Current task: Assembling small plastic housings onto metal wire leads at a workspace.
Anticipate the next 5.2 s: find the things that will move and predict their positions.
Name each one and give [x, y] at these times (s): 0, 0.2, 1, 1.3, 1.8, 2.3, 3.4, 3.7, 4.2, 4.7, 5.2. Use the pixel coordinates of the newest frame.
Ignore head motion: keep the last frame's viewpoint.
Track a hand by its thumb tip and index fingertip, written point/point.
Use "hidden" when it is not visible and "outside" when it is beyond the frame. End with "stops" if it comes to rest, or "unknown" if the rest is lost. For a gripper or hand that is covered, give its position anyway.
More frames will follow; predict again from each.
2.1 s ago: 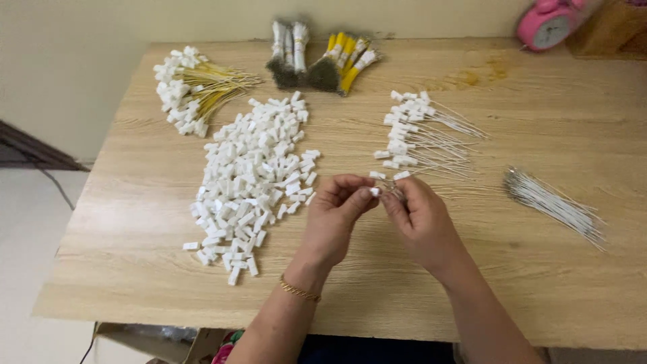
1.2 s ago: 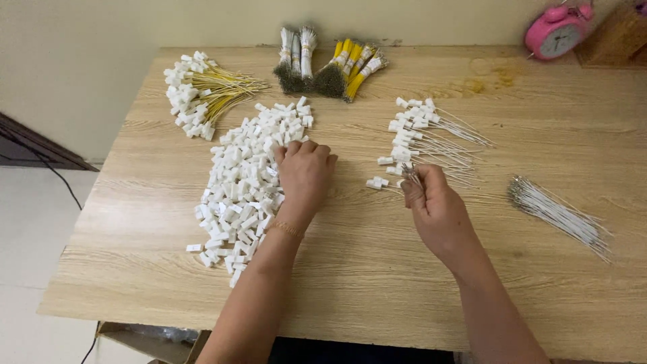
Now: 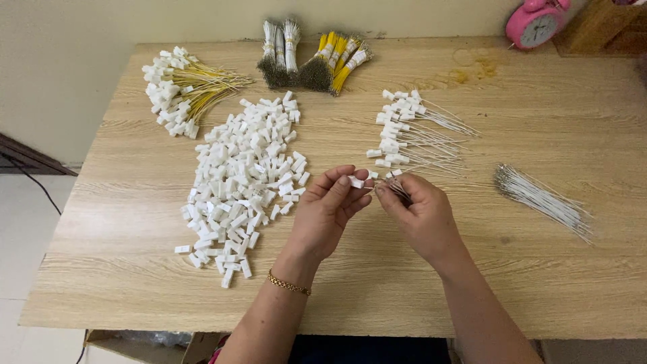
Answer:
small bunch of white wire leads: [395, 187] [395, 188] [384, 188] [386, 187] [398, 172] [403, 194] [387, 197] [387, 191] [388, 191] [392, 172] [394, 191]
white plastic housing: [356, 182] [358, 182] [363, 186] [369, 182] [365, 178] [365, 178] [365, 178] [365, 178] [365, 178] hidden hidden
left hand: [343, 178]/[352, 169] [342, 180]/[352, 172] [353, 183]/[361, 178] [360, 180]/[370, 173] [318, 201]/[308, 191] [316, 207]/[312, 201] [343, 181]/[354, 181] [348, 184]/[353, 185] [360, 189]/[364, 188] [304, 191]/[306, 189] [363, 206]/[365, 187]
right hand: [379, 192]/[379, 192] [378, 193]/[378, 192] [375, 194]/[379, 188] [378, 189]/[380, 185] [397, 177]/[393, 165] [384, 198]/[385, 199] [379, 204]/[383, 198] [376, 199]/[379, 192] [379, 195]/[383, 194] [390, 180]/[390, 178] [380, 200]/[378, 200]

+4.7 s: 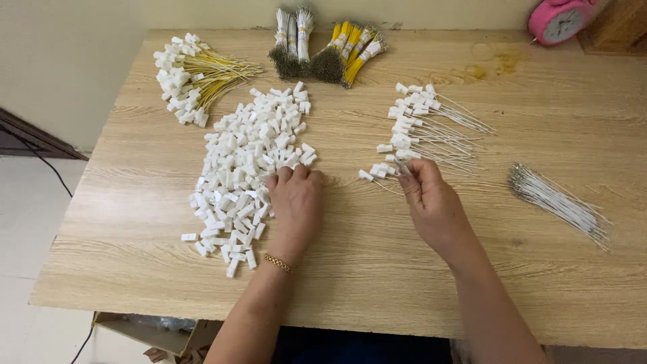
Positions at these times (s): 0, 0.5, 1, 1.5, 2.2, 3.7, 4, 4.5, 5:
small bunch of white wire leads: [403, 168] [405, 187] [401, 191] [400, 190] [394, 181] [403, 194] [399, 193] stops
left hand: [313, 184]/[314, 181] [372, 201]/[375, 182] [356, 186]/[369, 183] [356, 187]/[366, 184] [328, 193]/[323, 175] [357, 182]/[366, 176] [350, 178]/[358, 176] [354, 181]/[361, 182] [361, 183]/[365, 184]
right hand: [401, 175]/[401, 174] [390, 195]/[387, 196] [393, 197]/[393, 191] [389, 198]/[391, 196] [397, 184]/[394, 181] [387, 196]/[385, 190] [385, 198]/[384, 192] [384, 195]/[382, 191] [384, 196]/[386, 196]

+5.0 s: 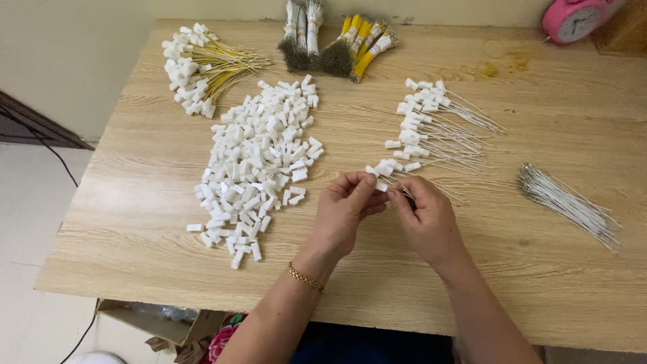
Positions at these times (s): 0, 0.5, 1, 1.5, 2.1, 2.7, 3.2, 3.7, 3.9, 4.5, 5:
small bunch of white wire leads: [403, 192] [408, 172] [400, 193] [402, 192] [396, 196] [400, 193] [396, 196] [406, 177] [402, 177] [399, 194] [394, 191]
left hand: [368, 179]/[372, 179] [325, 169]/[318, 158] [353, 186]/[354, 178] [358, 186]/[372, 180] [354, 185]/[370, 183] [364, 186]/[375, 183] [369, 187]/[379, 185] [311, 153]/[308, 150] [315, 158]/[317, 158] [353, 175]/[365, 166] [354, 177]/[363, 168]
right hand: [391, 191]/[393, 191] [411, 172]/[408, 168] [387, 197]/[385, 191] [392, 198]/[393, 194] [390, 202]/[395, 198] [390, 197]/[393, 194] [389, 198]/[389, 198] [408, 180]/[404, 169] [397, 184]/[400, 184] [385, 195]/[383, 190] [389, 195]/[388, 189]

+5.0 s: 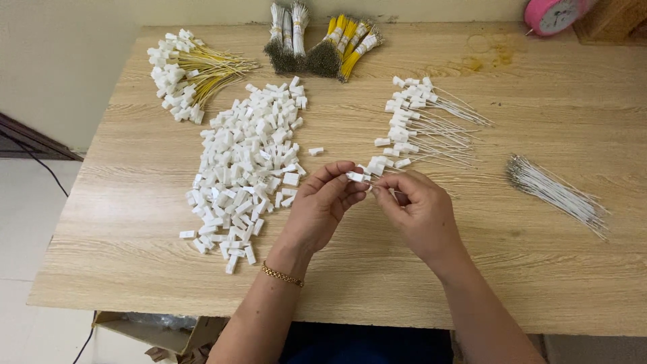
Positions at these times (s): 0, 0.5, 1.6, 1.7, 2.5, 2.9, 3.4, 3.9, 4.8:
small bunch of white wire leads: hidden hidden hidden hidden [550, 166] [590, 136] [646, 124] [387, 196] [393, 184]
white plastic housing: [315, 151] [315, 151] [315, 151] [320, 152] [358, 159] [379, 164] [378, 156] [387, 148] [365, 186]
left hand: [343, 176]/[352, 167] [348, 180]/[357, 170] [347, 171]/[352, 157] [330, 157]/[335, 143] [374, 168]/[376, 157] [373, 171]/[375, 161] [374, 160]/[377, 154] [379, 150]/[392, 147] [360, 182]/[367, 183]
right hand: [377, 192]/[376, 186] [381, 196]/[384, 189] [389, 179]/[392, 175] [402, 175]/[403, 171] [546, 172]/[554, 170] [588, 140]/[582, 147] outside/[640, 132] [388, 206]/[387, 198] [381, 188]/[377, 186]

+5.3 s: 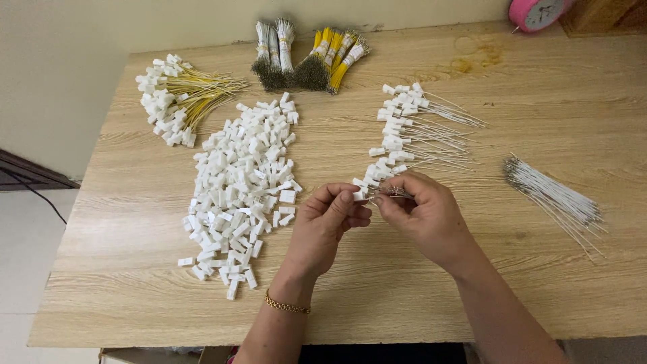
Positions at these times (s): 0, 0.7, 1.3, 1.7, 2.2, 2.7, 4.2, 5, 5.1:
small bunch of white wire leads: [390, 192] [382, 203] [387, 204] [397, 188] [423, 178] [389, 193] [383, 196] [407, 175] [415, 171]
white plastic housing: [359, 196] [361, 197] [368, 202] [361, 206] [351, 211] stops
white plastic housing: hidden hidden hidden hidden hidden hidden [362, 190] [374, 202] [374, 202]
left hand: [346, 194]/[355, 191] [346, 194]/[354, 192] [357, 196]/[365, 196] [371, 197]/[371, 195] [294, 190]/[297, 190] [328, 180]/[325, 171] [349, 185]/[354, 184] [299, 216]/[293, 208] [307, 215]/[305, 205]
right hand: [381, 202]/[379, 195] [375, 211]/[373, 200] [379, 211]/[380, 203] [397, 191]/[392, 193] [416, 181]/[415, 180] [376, 198]/[372, 196] [375, 199]/[376, 194] [403, 180]/[396, 164] [409, 178]/[410, 164]

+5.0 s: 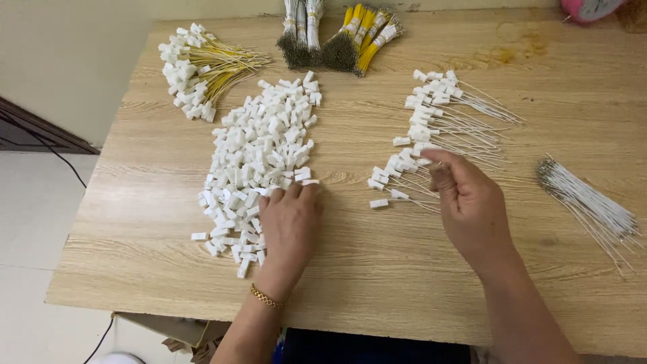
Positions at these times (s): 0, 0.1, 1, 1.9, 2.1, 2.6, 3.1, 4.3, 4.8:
small bunch of white wire leads: [438, 169] [446, 166] [407, 185] [408, 188] [409, 190] [419, 173] [410, 193] [417, 186] [408, 190]
white plastic housing: hidden hidden [375, 182] [378, 185] [382, 184] [380, 164] [377, 144] stops
white plastic housing: hidden hidden [322, 184] [322, 184] [322, 184] [322, 184] [361, 182] [381, 184] [392, 189]
left hand: [317, 201]/[311, 193] [325, 201]/[323, 191] [358, 170]/[380, 176] [362, 173]/[378, 178] [368, 173]/[384, 178] [323, 194]/[316, 179] [360, 188]/[355, 180] [370, 179]/[376, 169] [386, 189]/[392, 184]
right hand: [433, 174]/[426, 156] [440, 172]/[441, 157] [405, 191]/[400, 179] [400, 194]/[401, 188] [399, 195]/[399, 186] [423, 180]/[415, 166] [401, 195]/[401, 192] [405, 192]/[399, 186] [399, 193]/[400, 192]

